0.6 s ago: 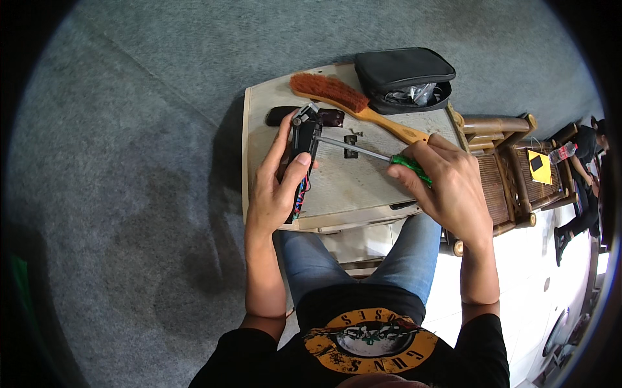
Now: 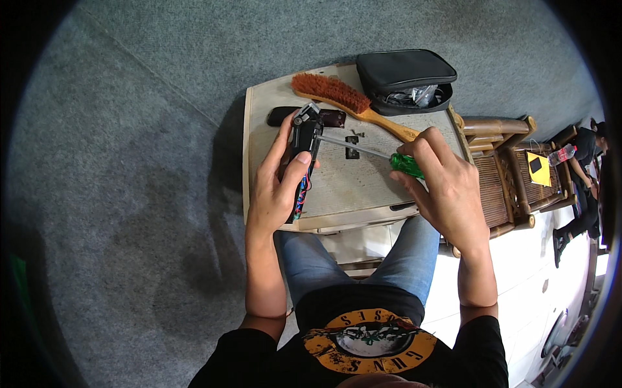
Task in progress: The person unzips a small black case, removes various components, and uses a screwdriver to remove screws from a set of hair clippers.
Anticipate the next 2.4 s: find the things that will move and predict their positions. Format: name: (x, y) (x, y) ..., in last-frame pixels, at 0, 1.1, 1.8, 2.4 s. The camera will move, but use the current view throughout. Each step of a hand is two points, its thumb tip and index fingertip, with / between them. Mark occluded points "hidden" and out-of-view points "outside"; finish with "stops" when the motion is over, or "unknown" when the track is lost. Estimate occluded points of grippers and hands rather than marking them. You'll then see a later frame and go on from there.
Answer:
green-handled screwdriver: (387, 157) (387, 154) (388, 154) (404, 150)
right hand: (396, 173)/(408, 151) (401, 167)/(412, 158) (403, 168)/(409, 150) (391, 160)/(411, 160)

